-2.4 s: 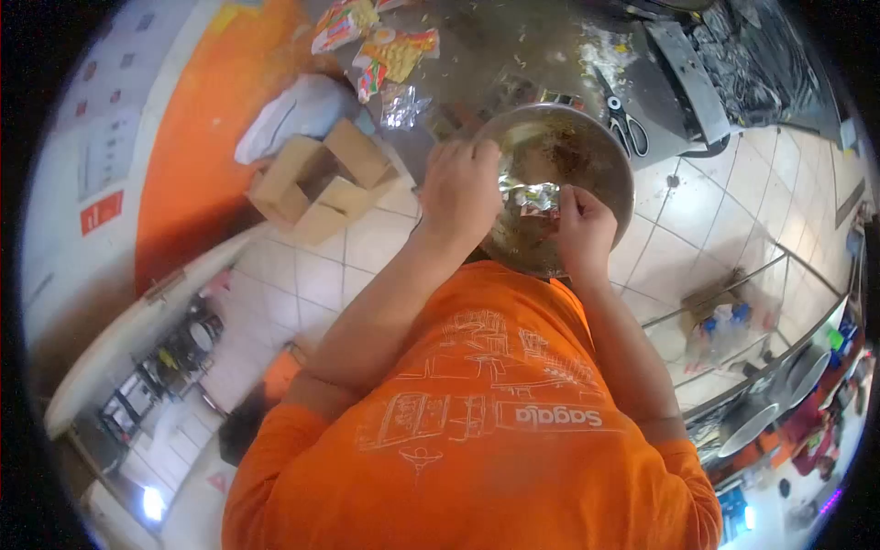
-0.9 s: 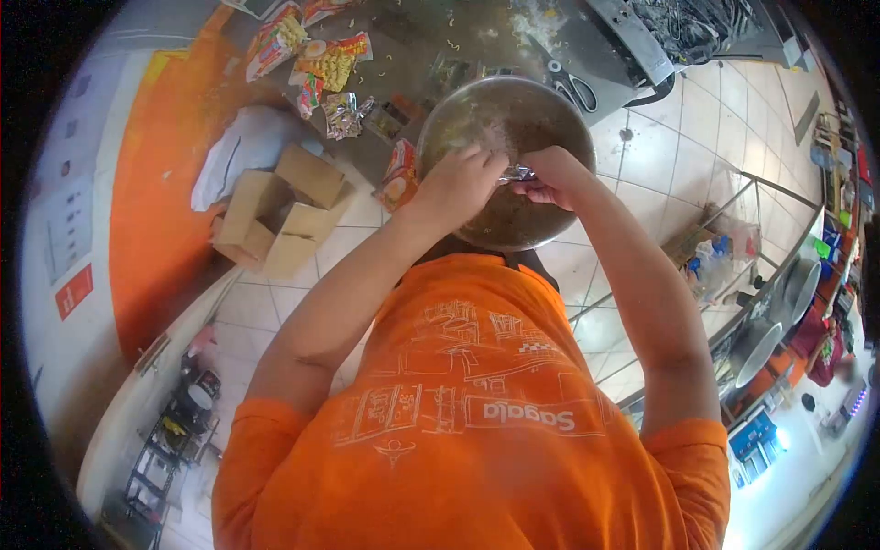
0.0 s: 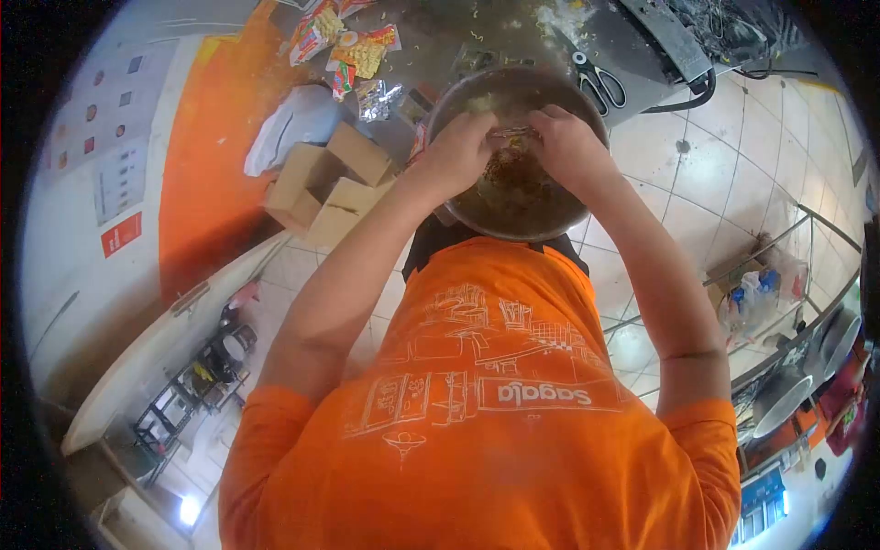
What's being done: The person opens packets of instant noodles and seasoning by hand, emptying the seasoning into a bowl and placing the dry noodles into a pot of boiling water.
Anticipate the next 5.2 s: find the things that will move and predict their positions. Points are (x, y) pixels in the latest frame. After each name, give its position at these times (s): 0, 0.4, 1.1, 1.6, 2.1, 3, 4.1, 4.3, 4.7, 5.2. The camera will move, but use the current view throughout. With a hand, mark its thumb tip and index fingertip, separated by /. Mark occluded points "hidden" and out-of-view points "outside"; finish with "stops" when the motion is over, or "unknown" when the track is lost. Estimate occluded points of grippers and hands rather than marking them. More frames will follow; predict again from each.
silver foil seasoning sachet: (513, 133) (504, 125) (507, 126) (520, 131) (529, 147) (533, 154) (372, 88) (375, 93) (348, 97) (348, 97)
orange and white noodle packet: (362, 55) (362, 55) (362, 55) (362, 55) (362, 55) (362, 55) (362, 55) (362, 55) (371, 44) (378, 32)
left hand: (499, 138)/(495, 122) (493, 130)/(486, 114) (488, 127)/(494, 118) (507, 123)/(508, 118) (515, 139)/(520, 132) (514, 145)/(519, 140) (377, 90)/(380, 95) (378, 86)/(375, 79) (351, 62)/(361, 37) (365, 62)/(365, 23)
right hand: (538, 130)/(529, 119) (530, 125)/(519, 113) (522, 130)/(521, 120) (527, 147)/(530, 134) (546, 156)/(550, 144) (546, 160)/(546, 157) (481, 118)/(486, 114) (463, 127)/(470, 125) (482, 155)/(487, 151) (484, 161)/(484, 160)

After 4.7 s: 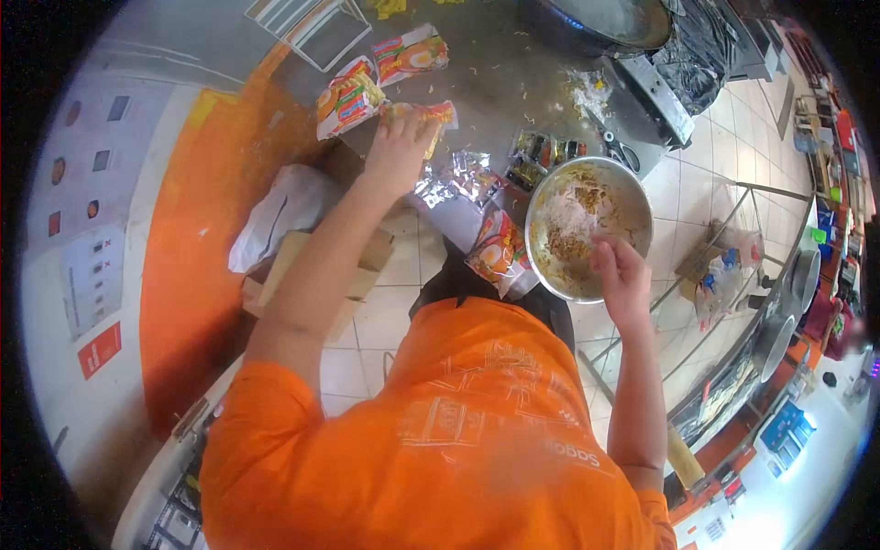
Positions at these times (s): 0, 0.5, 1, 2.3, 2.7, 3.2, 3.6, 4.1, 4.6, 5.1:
orange and white noodle packet: (429, 121) (430, 108) (505, 108) (446, 82) (434, 100) (426, 106) stops
orange and white noodle packet: (410, 55) (410, 55) (410, 55) (410, 55) (410, 55) (421, 48) (449, 51) (526, 134) (560, 61) (474, 92)
dry yellow noodle block: (430, 135) (431, 123) (512, 142) outside stops
dry yellow noodle block: hidden hidden hidden hidden hidden hidden (453, 49) (537, 111) (614, 31) outside
left hand: (414, 141)/(429, 113) (419, 141)/(418, 97) (520, 167)/(488, 96) (463, 123)/(418, 66) (450, 129)/(425, 77) (416, 69)/(409, 28) (465, 80)/(436, 35) (536, 160)/(499, 88) (562, 89)/(518, 28) (482, 115)/(426, 62)
right hand: (602, 243)/(596, 237) (606, 248)/(595, 245) (545, 147)/(547, 132) (663, 16)/(667, 25) (649, 89)/(635, 92) (630, 218)/(617, 216) (609, 170)/(601, 159) (537, 121)/(553, 106) (650, 18)/(652, 29) (670, 6)/(691, 23)

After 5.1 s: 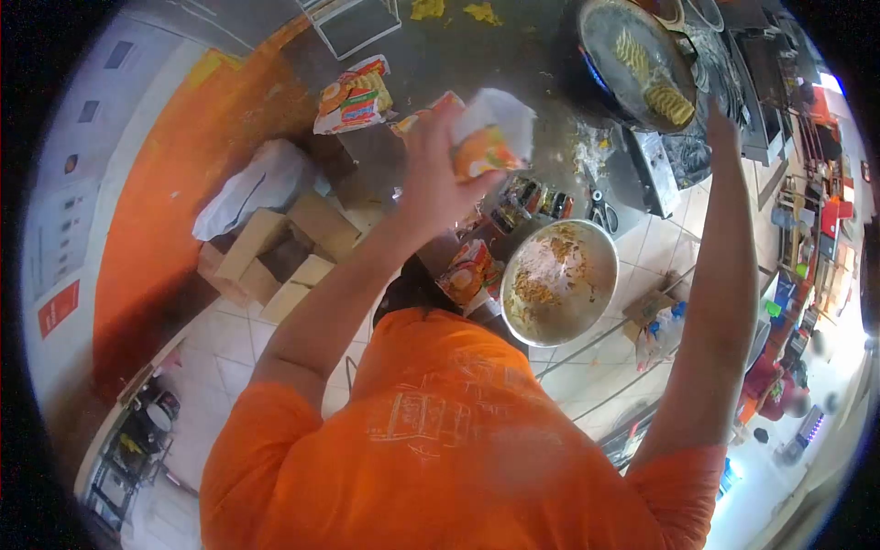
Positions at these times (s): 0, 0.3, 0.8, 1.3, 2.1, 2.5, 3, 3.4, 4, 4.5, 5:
orange and white noodle packet: (491, 136) (433, 59) stops
orange and white noodle packet: (353, 96) (353, 96) (371, 93) (357, 99) (518, 233) (534, 187) (407, 125) (380, 88) (376, 100) stops
orange and white noodle packet: (470, 274) (470, 274) (470, 274) (470, 274) (470, 274) (470, 274) (470, 274) (470, 274) (481, 266) (459, 272) (509, 221)
dry yellow noodle block: (377, 91) (378, 91) (379, 92) (365, 92) (545, 190) (666, 130) (649, 96) stops
left hand: (494, 168)/(459, 101) (445, 93)/(405, 41) (370, 138)/(350, 66) (354, 122)/(345, 75) (526, 243)/(509, 174) (541, 205)/(526, 133) (435, 142)/(394, 91) (395, 105)/(357, 58) (489, 302)/(476, 244) (451, 291)/(439, 241) (507, 252)/(499, 171)
right hand: (702, 92)/(714, 111) (747, 151)/(737, 137) (604, 316)/(600, 300) (586, 287)/(577, 274) (569, 214)/(584, 196) (698, 138)/(688, 146) (754, 151)/(750, 139) (619, 321)/(610, 335) (549, 305)/(549, 313) (498, 283)/(501, 276) (546, 247)/(568, 220)

